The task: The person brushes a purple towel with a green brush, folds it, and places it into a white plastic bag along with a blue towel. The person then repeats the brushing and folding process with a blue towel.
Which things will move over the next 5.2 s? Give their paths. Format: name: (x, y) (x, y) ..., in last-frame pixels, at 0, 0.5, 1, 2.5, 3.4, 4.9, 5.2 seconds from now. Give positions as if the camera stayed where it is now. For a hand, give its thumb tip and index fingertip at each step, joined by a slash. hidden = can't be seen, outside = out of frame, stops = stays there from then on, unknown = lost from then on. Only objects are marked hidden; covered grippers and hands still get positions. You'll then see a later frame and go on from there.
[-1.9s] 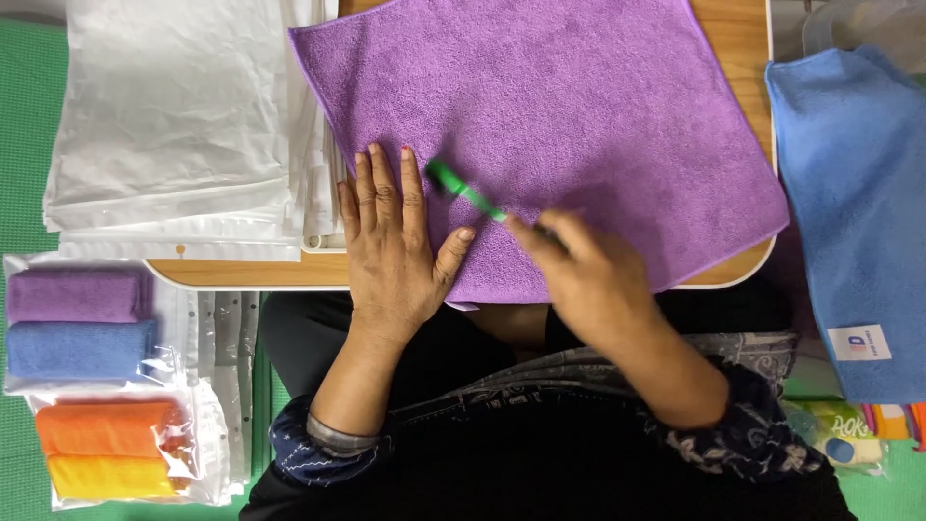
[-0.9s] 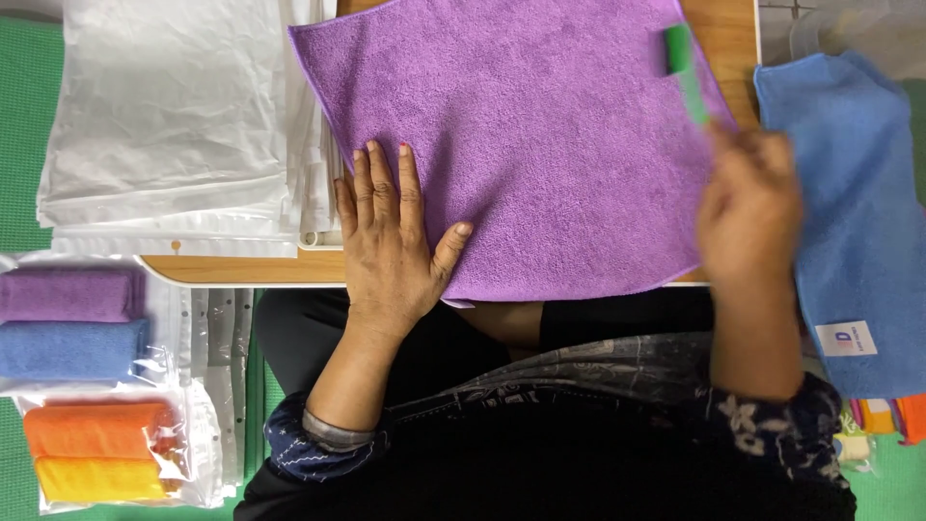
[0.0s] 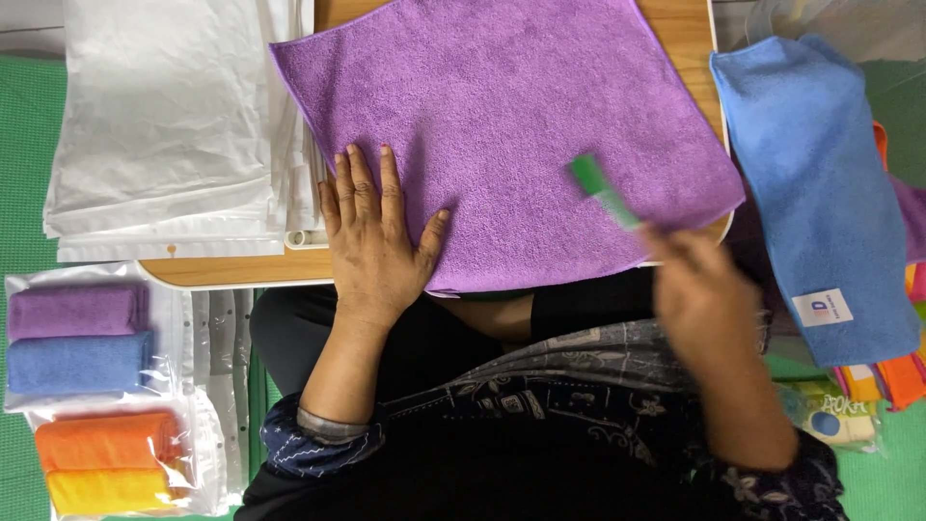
purple towel: (506, 142) (506, 142) (506, 142) (512, 154) (535, 167) (524, 172) (521, 150)
green brush: (622, 214) (642, 233) (699, 187) (776, 188) (628, 27) (633, 23) outside
left hand: (447, 211)/(384, 148) (446, 215)/(395, 156) (442, 338)/(448, 323) (375, 311)/(383, 301) (338, 149)/(349, 105) (337, 140)/(342, 142) (322, 133)/(317, 108)
right hand: (666, 267)/(645, 225) (690, 292)/(669, 252) (727, 235)/(724, 216) (777, 230)/(778, 218) (651, 60)/(654, 57) (653, 56)/(652, 47) (720, 24)/(723, 5)

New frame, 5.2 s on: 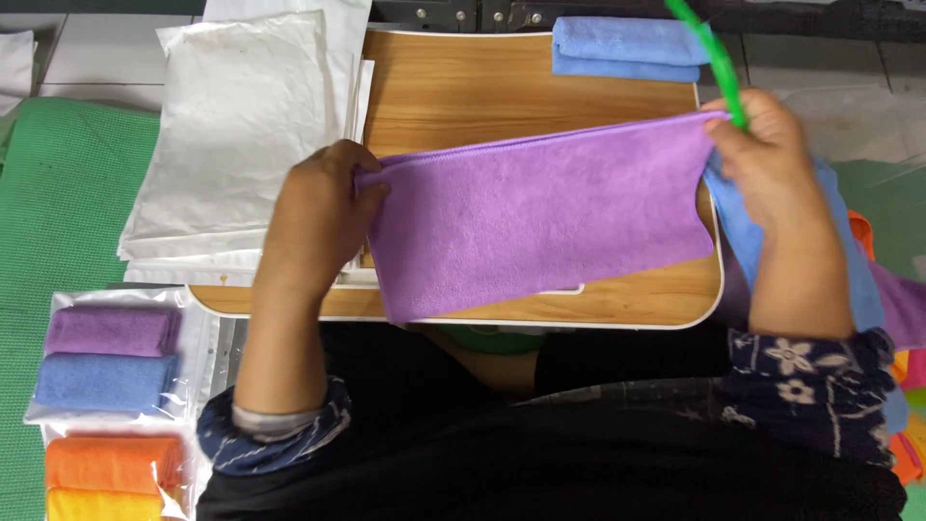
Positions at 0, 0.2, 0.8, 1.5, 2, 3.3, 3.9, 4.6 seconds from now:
purple towel: (538, 214) (571, 170) (564, 203) (539, 190) stops
green brush: (719, 61) (868, 43) (741, 30) (489, 225) (567, 176) (532, 288) (588, 255) (524, 273)
left hand: (376, 189)/(374, 169) (374, 191)/(351, 187) (376, 189)/(395, 180) (458, 234)/(431, 187) (468, 252)/(425, 190) (469, 255)/(430, 197) stops
right hand: (709, 125)/(710, 111) (807, 87)/(824, 48) (724, 90)/(726, 69) (541, 266)/(505, 236) (605, 241)/(584, 202) (586, 332)/(559, 306) (639, 319)/(617, 282) (578, 312)/(544, 284)

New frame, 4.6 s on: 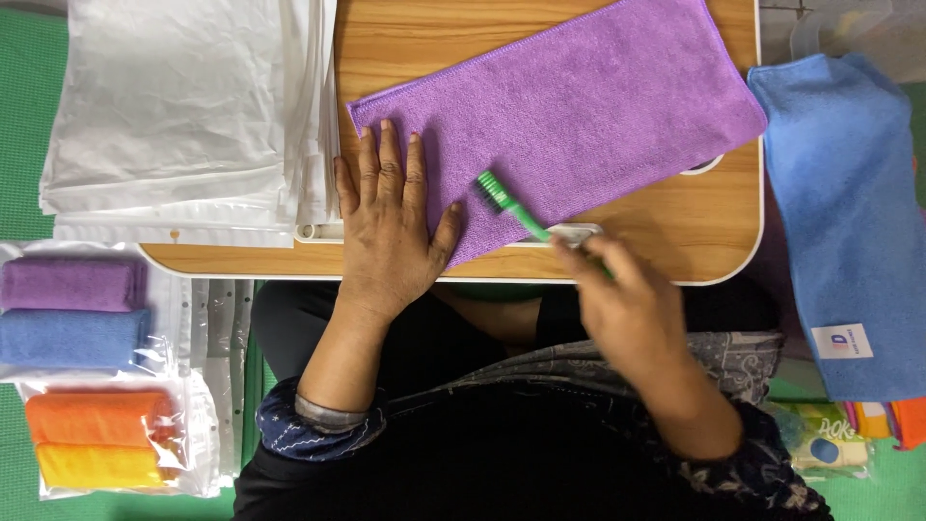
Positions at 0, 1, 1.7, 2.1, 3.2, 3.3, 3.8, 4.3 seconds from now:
purple towel: (558, 124) (558, 124) (558, 124) (558, 124) (558, 124) (553, 129) (546, 138) (544, 77)
green brush: (532, 226) (710, 115) (645, 110) (623, 114) (595, 7) (584, 8) outside outside
left hand: (463, 205)/(416, 133) (460, 206)/(414, 134) (461, 204)/(412, 133) (460, 204)/(411, 134) (388, 126)/(391, 75) (380, 110)/(378, 90) (376, 107)/(374, 114) (393, 242)/(389, 253)
right hand: (593, 271)/(557, 240) (737, 187)/(726, 139) (693, 190)/(661, 136) (667, 188)/(640, 132) (650, 31)/(618, 4) (654, 37)/outside (670, 14)/(677, 0) (781, 47)/(766, 23)

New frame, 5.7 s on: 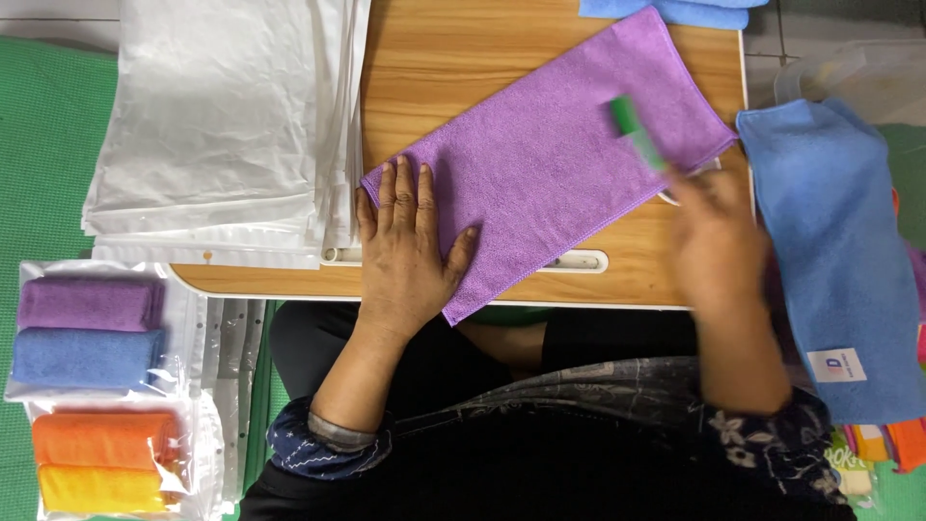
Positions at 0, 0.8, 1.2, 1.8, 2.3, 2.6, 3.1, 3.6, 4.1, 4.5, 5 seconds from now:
purple towel: (547, 162) (547, 162) (547, 162) (547, 162) (547, 162) (547, 162) (547, 162) (541, 170) (521, 191) (517, 202) (517, 231)
green brush: (648, 151) (666, 206) (673, 209) (675, 168) (624, 160) (593, 146) (711, 97) (719, 132) (724, 143) stops
left hand: (477, 229)/(425, 165) (468, 228)/(430, 167) (464, 231)/(429, 166) (464, 231)/(428, 165) (465, 230)/(430, 165) (465, 231)/(432, 165) (467, 228)/(440, 168) (403, 164)/(403, 161) (398, 254)/(401, 240) (411, 308)/(409, 271) (430, 321)/(433, 264)
right hand: (691, 214)/(666, 166) (709, 279)/(691, 226) (712, 271)/(694, 236) (706, 226)/(691, 198) (664, 223)/(647, 180) (635, 212)/(610, 175) (722, 152)/(722, 112) (722, 188)/(729, 146) (658, 203)/(714, 155) (502, 335)/(467, 315) (518, 346)/(495, 324)

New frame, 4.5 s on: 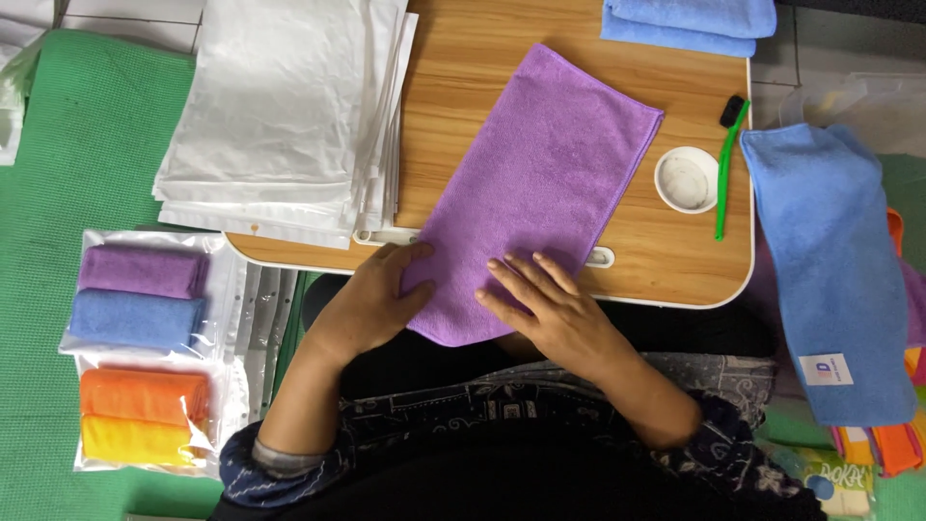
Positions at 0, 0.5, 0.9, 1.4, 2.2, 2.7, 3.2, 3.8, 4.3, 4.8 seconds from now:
purple towel: (532, 195) (531, 218) (559, 180) (558, 180) (545, 144) (549, 146) (548, 142) (547, 147) (548, 154) (535, 178)
left hand: (432, 284)/(432, 253) (450, 291)/(456, 243) (478, 278)/(488, 166) (483, 198)/(477, 164) (476, 194)/(480, 173) (477, 188)/(482, 157) (499, 182)/(491, 137) (544, 187)/(532, 137) (541, 184)/(520, 134) (456, 123)/(456, 104)
right hand: (512, 316)/(481, 294) (526, 322)/(506, 300) (584, 230)/(587, 194) (604, 226)/(661, 170) (599, 220)/(602, 183) (601, 209)/(600, 172) (583, 203)/(581, 161) (567, 125)/(568, 98) (551, 90)/(558, 73) (548, 185)/(529, 174)

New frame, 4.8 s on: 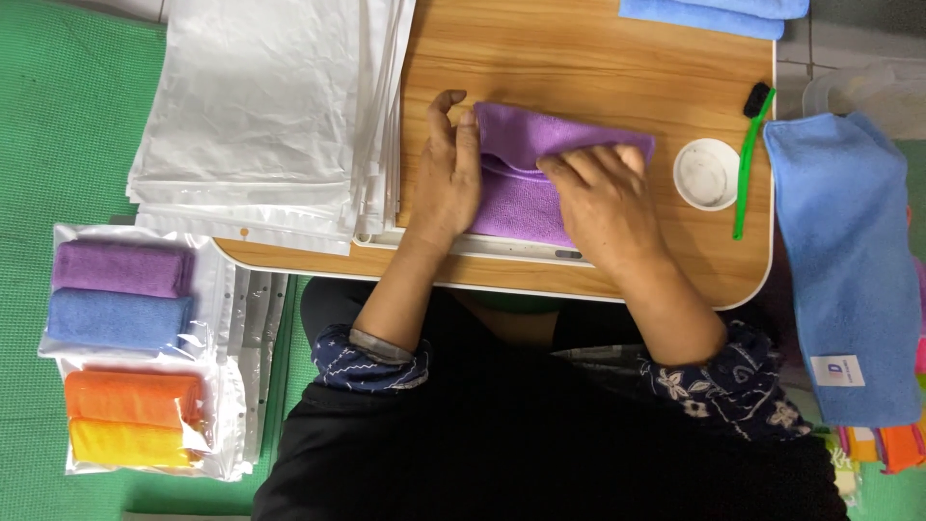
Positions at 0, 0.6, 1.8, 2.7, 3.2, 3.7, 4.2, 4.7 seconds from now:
purple towel: (550, 174) (550, 178) (557, 170) (565, 178) (688, 73) (710, 42) (697, 35) (697, 35)
left hand: (465, 115)/(463, 91) (487, 154)/(495, 138) (477, 192)/(478, 162) (489, 188)/(476, 146) (598, 70)/(574, 54) (638, 44)/outside (683, 41)/outside (683, 44)/outside
right hand: (562, 180)/(543, 168) (603, 181)/(594, 171) (635, 196)/(622, 173) (615, 203)/(644, 145) (759, 82)/(821, 46) (761, 55)/(772, 41) outside (693, 15)/outside

